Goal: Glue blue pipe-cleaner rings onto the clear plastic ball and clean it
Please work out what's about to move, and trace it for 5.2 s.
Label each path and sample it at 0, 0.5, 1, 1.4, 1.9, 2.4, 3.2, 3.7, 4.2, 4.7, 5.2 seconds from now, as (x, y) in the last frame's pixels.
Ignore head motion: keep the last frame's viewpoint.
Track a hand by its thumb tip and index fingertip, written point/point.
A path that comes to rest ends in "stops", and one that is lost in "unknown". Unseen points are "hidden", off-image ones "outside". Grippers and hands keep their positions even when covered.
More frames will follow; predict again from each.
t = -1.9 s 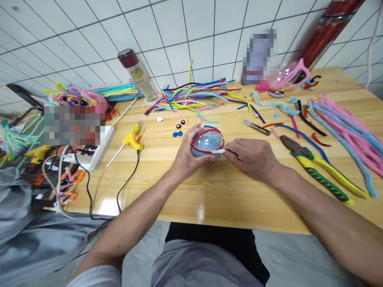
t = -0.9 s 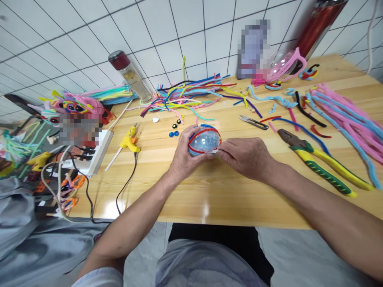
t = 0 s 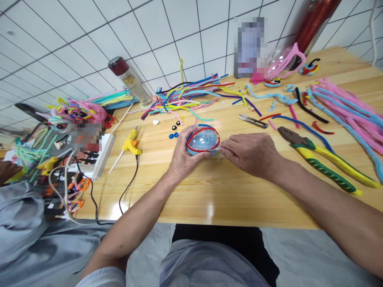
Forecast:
small metal blade tool: (217, 149) (215, 150) (217, 149) (214, 149) (222, 143) (217, 143) (215, 148) stops

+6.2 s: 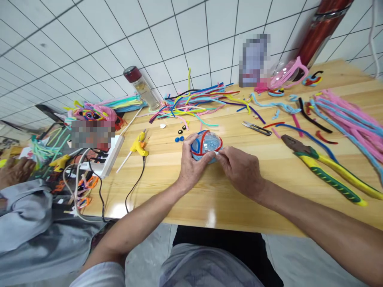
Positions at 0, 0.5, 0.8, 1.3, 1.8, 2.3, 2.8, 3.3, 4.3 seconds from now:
left hand: (215, 153)/(197, 136) (213, 152)/(198, 135) (214, 154)/(201, 132) (218, 162)/(206, 132) (217, 156)/(206, 134) (216, 156)/(205, 136) (217, 155)/(202, 133) (211, 159)/(206, 151) (202, 152)/(198, 130)
right hand: (217, 155)/(221, 159) (217, 153)/(222, 156) (220, 153)/(225, 155) (221, 152)/(225, 154) (221, 153)/(226, 155) (222, 153)/(226, 156) (223, 151)/(228, 153) (220, 158)/(224, 159) (224, 150)/(229, 150)

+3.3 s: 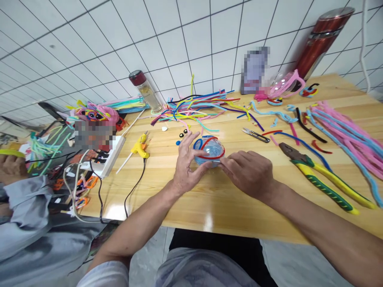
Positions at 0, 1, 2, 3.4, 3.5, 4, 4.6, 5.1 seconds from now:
small metal blade tool: (218, 161) (223, 154) (217, 159) (221, 158) (218, 162) (219, 161) (232, 145) (226, 144)
left hand: (211, 164)/(207, 156) (203, 156)/(199, 135) (219, 165)/(202, 139) (215, 169)/(204, 143) (210, 166)/(207, 156) (176, 141)/(179, 156) (214, 161)/(201, 138) (215, 163)/(199, 144)
right hand: (220, 163)/(224, 164) (224, 156)/(229, 155) (220, 159)/(224, 163) (221, 160)/(225, 161) (219, 163)/(223, 164) (220, 163)/(224, 163) (232, 147)/(232, 147) (229, 147)/(230, 147)

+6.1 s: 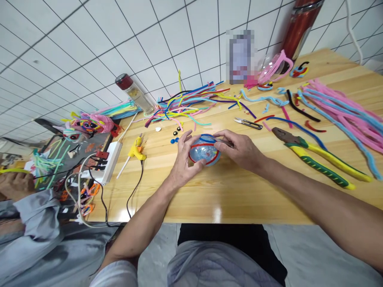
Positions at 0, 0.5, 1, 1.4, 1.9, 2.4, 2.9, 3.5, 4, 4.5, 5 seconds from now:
small metal blade tool: (221, 140) (219, 143) (214, 148) (212, 151) stops
left hand: (208, 162)/(200, 137) (202, 153)/(192, 137) (209, 157)/(197, 135) (213, 158)/(197, 135) (210, 155)/(199, 135) stops
right hand: (215, 144)/(214, 139) (213, 147)/(218, 149) (214, 150)/(218, 150) (212, 152)/(219, 153) (212, 152)/(220, 154) stops

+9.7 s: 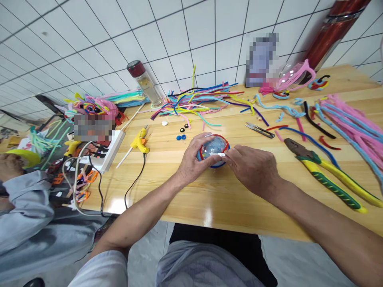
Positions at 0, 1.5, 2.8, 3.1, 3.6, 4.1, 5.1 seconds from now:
left hand: (220, 159)/(216, 138) (220, 160)/(214, 138) (221, 159)/(212, 137) (221, 159)/(212, 138) (221, 158)/(211, 138) (222, 159)/(207, 136) (177, 132)/(182, 143)

